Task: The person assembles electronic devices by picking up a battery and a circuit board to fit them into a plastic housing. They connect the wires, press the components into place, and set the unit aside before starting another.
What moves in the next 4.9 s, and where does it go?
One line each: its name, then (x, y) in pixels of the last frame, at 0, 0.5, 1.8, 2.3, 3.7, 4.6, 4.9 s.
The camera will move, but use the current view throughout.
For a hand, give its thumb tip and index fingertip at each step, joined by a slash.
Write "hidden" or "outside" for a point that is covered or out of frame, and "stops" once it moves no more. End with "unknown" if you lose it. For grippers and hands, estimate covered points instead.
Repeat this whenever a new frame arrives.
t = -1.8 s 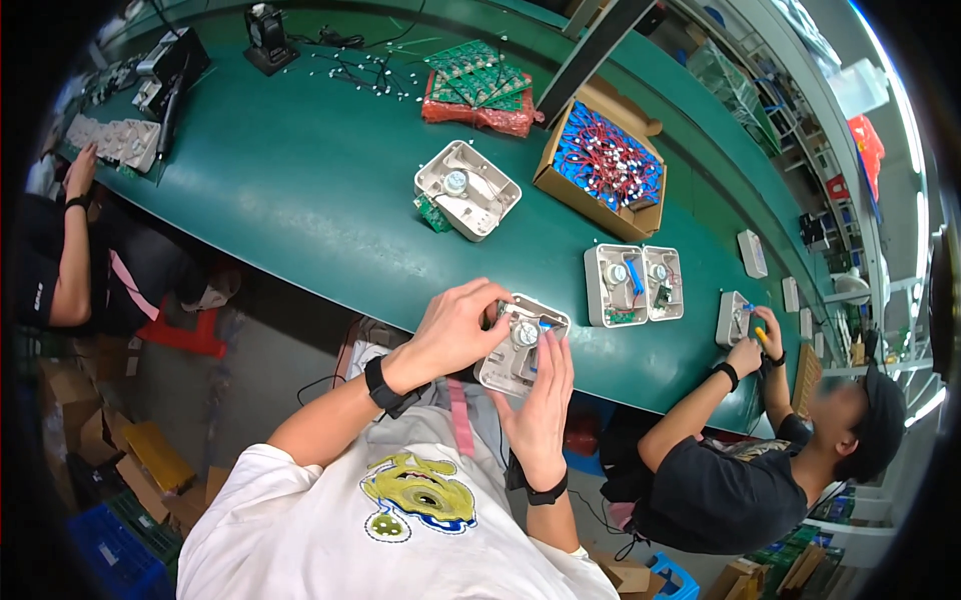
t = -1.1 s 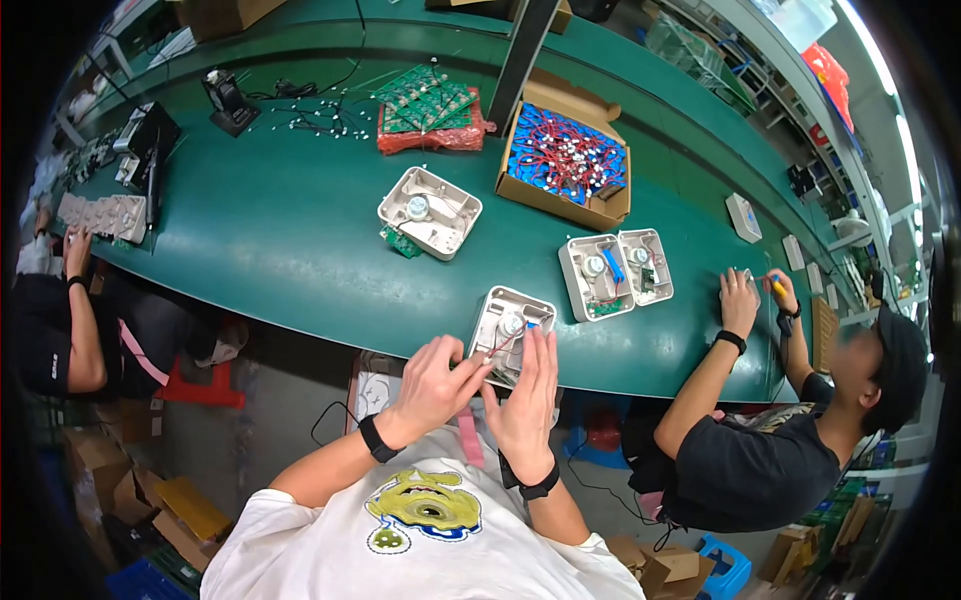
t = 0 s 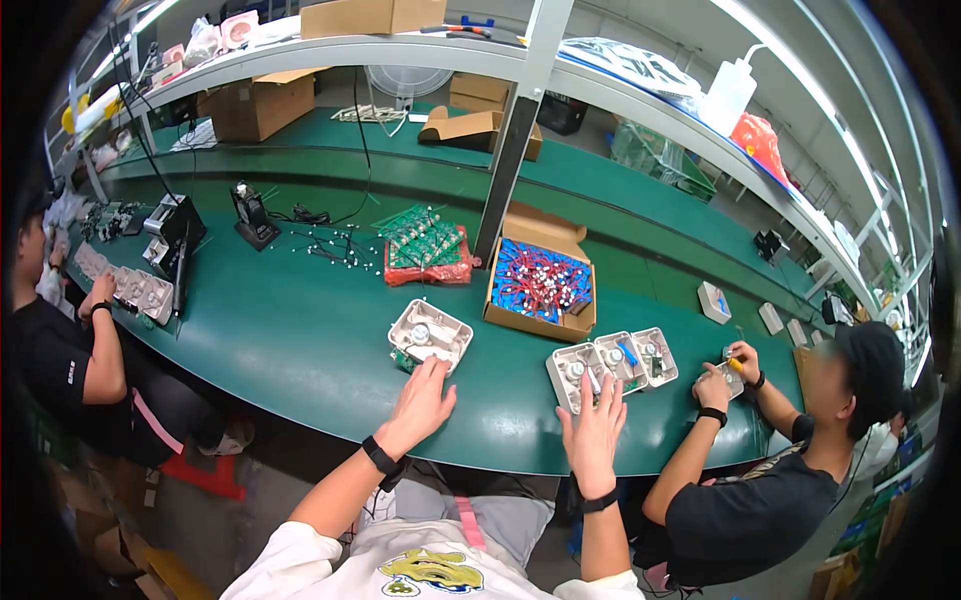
white plastic housing: (429, 336) (494, 393) (495, 412) (493, 430) stops
small green circuit board: (402, 361) (457, 390) (459, 410) stops
left hand: (451, 384)/(449, 364) (473, 437)/(479, 420) (465, 412)/(465, 401) (463, 414)/(464, 403) stops
right hand: (565, 409)/(586, 373) (509, 443)/(498, 428) (496, 417)/(497, 412) (522, 400)/(519, 393) (475, 418)/(478, 421) (477, 411)/(476, 412) (476, 411)/(477, 411)

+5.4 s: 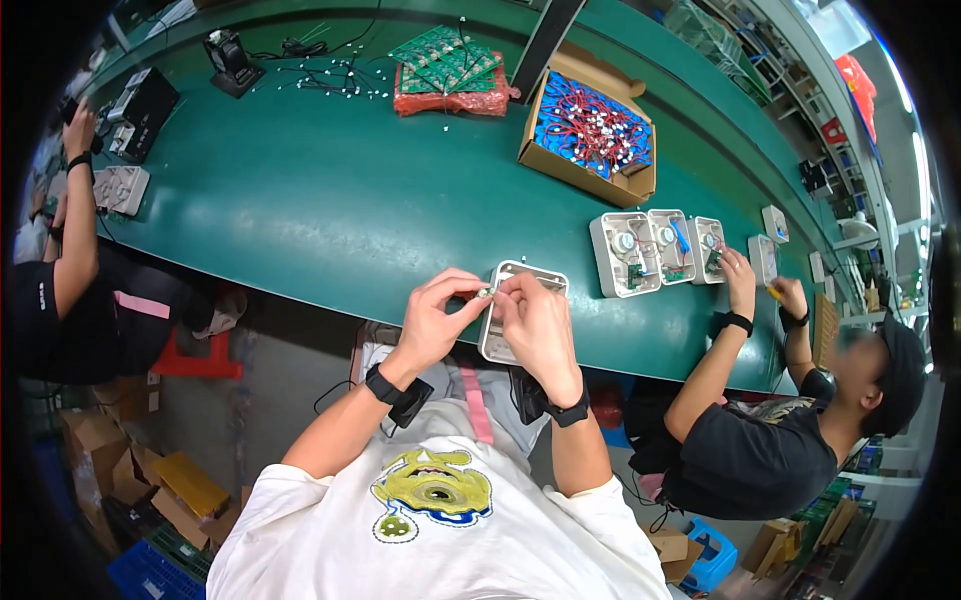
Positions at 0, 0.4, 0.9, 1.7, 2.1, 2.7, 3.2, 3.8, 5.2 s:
blue battery with wires: hidden hidden hidden hidden (604, 169) (596, 231) (505, 321) hidden hidden
right hand: (503, 295)/(504, 295) (515, 291)/(515, 291) (525, 276)/(531, 277) (661, 135)/(665, 142) (672, 142)/(660, 138) (663, 179)/(652, 166) (555, 261)/(544, 251) (489, 298)/(491, 289) (490, 299)/(493, 281)

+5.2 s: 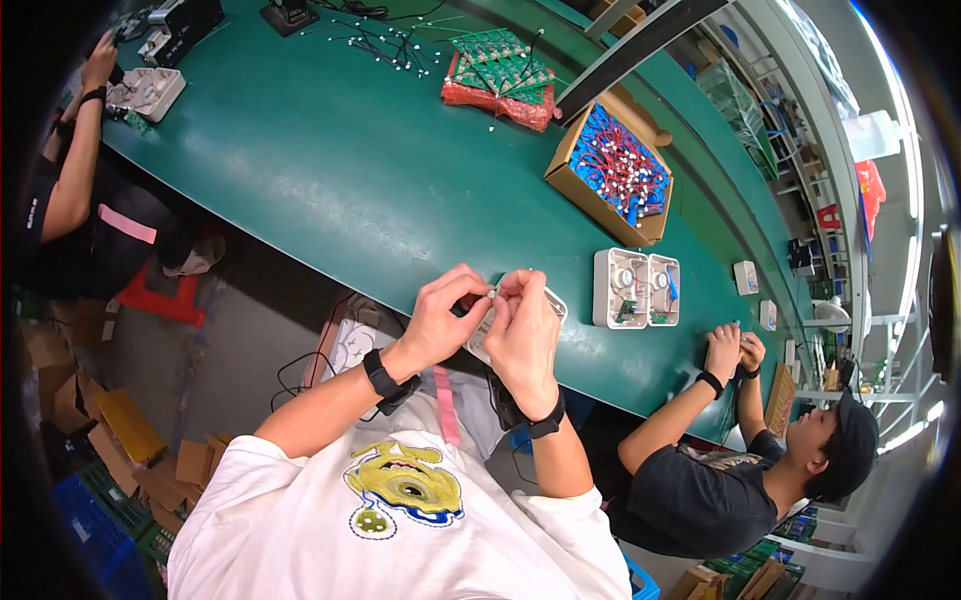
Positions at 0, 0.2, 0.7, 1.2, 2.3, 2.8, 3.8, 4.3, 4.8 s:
white plastic housing: (514, 318) (514, 318) (514, 318) (514, 318) (527, 311) (532, 294) (530, 286) (526, 287) (525, 297)
small green circuit board: (491, 294) (496, 291) (505, 291) (510, 304) (508, 331) (540, 334) (530, 330) (526, 333) (519, 334)
blue battery with wires: hidden hidden hidden (577, 385) (701, 338) (701, 338) (696, 295) (678, 293) (671, 301)
left hand: (487, 300)/(484, 291) (491, 297)/(490, 289) (499, 295)/(498, 288) (502, 306)/(505, 298) (516, 309)/(511, 300) (527, 315)/(526, 302) (524, 312)/(522, 298) (512, 320)/(516, 307) (500, 334)/(507, 315)
right hand: (504, 296)/(514, 280) (509, 294)/(521, 278) (513, 301)/(530, 284) (515, 312)/(541, 288) (512, 367)/(549, 330) (527, 357)/(569, 317) (504, 351)/(576, 274) (496, 342)/(571, 275) (495, 343)/(570, 283)

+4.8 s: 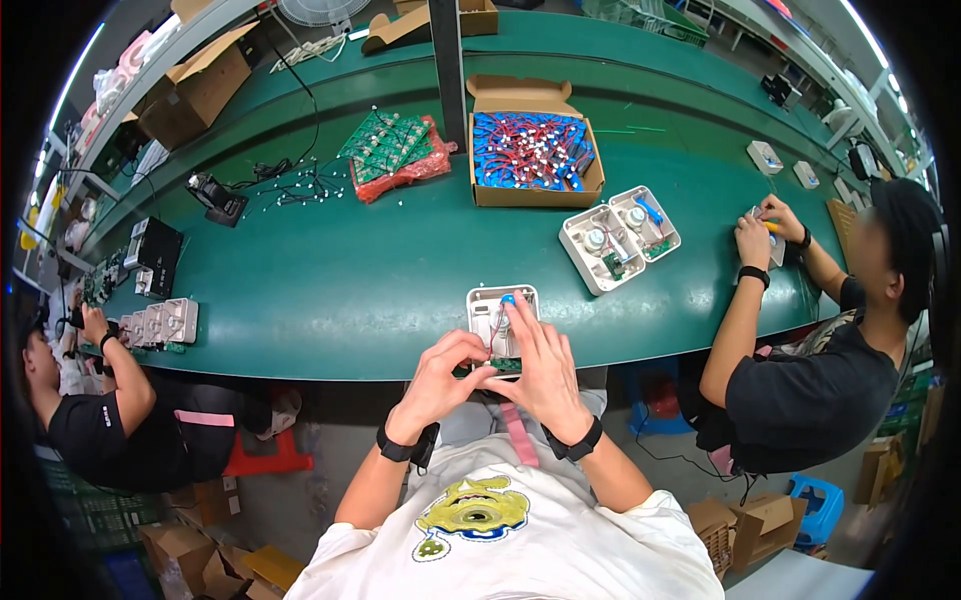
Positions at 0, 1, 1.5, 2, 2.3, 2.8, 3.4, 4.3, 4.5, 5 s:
white plastic housing: (503, 330) (502, 327) (503, 326) (506, 330) (506, 328) (504, 333) (506, 334) (510, 327) (519, 305) (562, 273)
small green circuit board: (506, 364) (507, 364) (506, 363) (511, 368) (510, 365) (508, 372) (508, 371) (510, 364) (527, 346) (587, 309)
blue battery with wires: (508, 303) (522, 306) (520, 306) (520, 311) (516, 304) (508, 312) (511, 315) (520, 311) (531, 288) (573, 262)
left hand: (491, 372)/(486, 355) (489, 369)/(490, 359) (489, 369)/(487, 360) (493, 368)/(489, 361) (491, 367)/(488, 362) (488, 374)/(483, 368) (488, 370)/(486, 363) (494, 368)/(492, 358) (505, 363)/(509, 339) (413, 332)/(410, 319)
right hand: (494, 381)/(512, 304) (491, 382)/(515, 307) (489, 383)/(513, 306) (489, 389)/(520, 309) (488, 383)/(524, 307) (483, 386)/(523, 314) (485, 385)/(522, 316) (491, 377)/(519, 313) (510, 359)/(538, 297) (555, 309)/(589, 248)

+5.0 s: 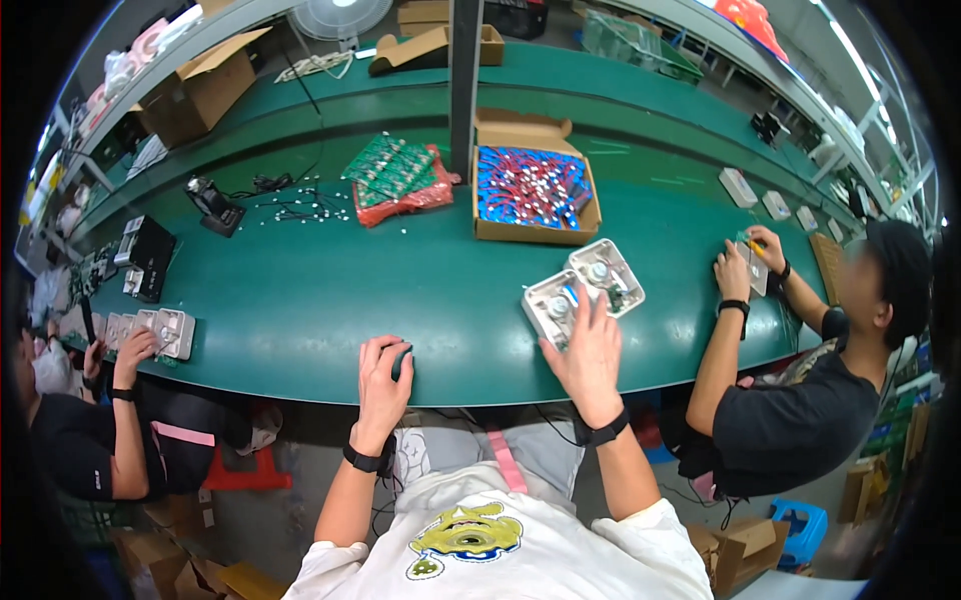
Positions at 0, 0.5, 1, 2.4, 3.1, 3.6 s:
white plastic housing: (560, 309) (614, 270) (657, 305) stops
small green circuit board: (582, 358) (629, 345) (668, 332) stops
blue battery with wires: (574, 298) (620, 267) (655, 243) stops
white plastic housing: (176, 333) (176, 333) (176, 333) (461, 372) (536, 400) (534, 383)
white plastic housing: (149, 328) (149, 328) (149, 328) (385, 346) (478, 347) (481, 332)
white plastic housing: (120, 330) (120, 330) (120, 330) (305, 343) (389, 344) (386, 334)
white plastic housing: (99, 328) (99, 328) (99, 328) (242, 333) (313, 318) (324, 279)
left hand: (411, 358)/(409, 346) (386, 370)/(385, 364) (413, 410)/(412, 402) (297, 346)/(280, 326) (373, 343)/(353, 318) (411, 353)/(379, 319)
right hand: (550, 343)/(586, 286) (610, 291)/(644, 242) (576, 363)/(593, 319) (471, 409)/(465, 343) (537, 405)/(540, 344) (536, 393)/(543, 331)

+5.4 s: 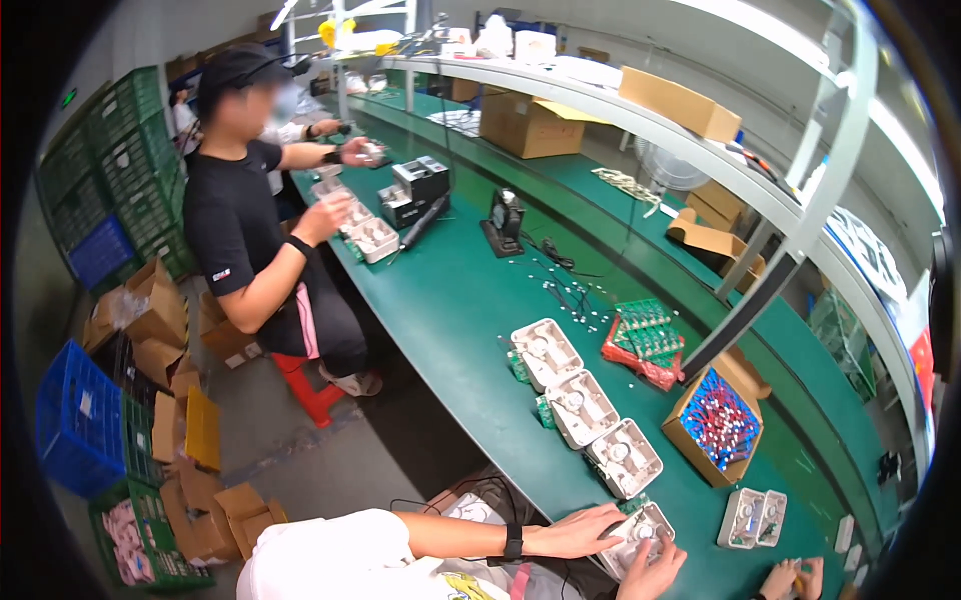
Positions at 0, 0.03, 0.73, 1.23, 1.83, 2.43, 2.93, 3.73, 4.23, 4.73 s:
white plastic housing: (637, 540) (637, 546) (641, 507) (651, 510) stops
left hand: (620, 538)/(625, 519) (619, 538)/(626, 517) (625, 502)/(638, 472) (651, 482)/(656, 468) (649, 491)/(660, 483) (637, 491)/(648, 481) (627, 498)/(634, 488) (628, 497)/(638, 485) (630, 498)/(644, 487) (629, 499)/(647, 487)
right hand: (651, 544)/(673, 531) (648, 544)/(668, 533) (667, 503)/(677, 495) (696, 504)/(699, 493) (696, 508)/(696, 500) (687, 510)/(686, 503) (687, 509)/(682, 505) (655, 506)/(653, 507) (647, 501)/(650, 501) (648, 502)/(649, 503)

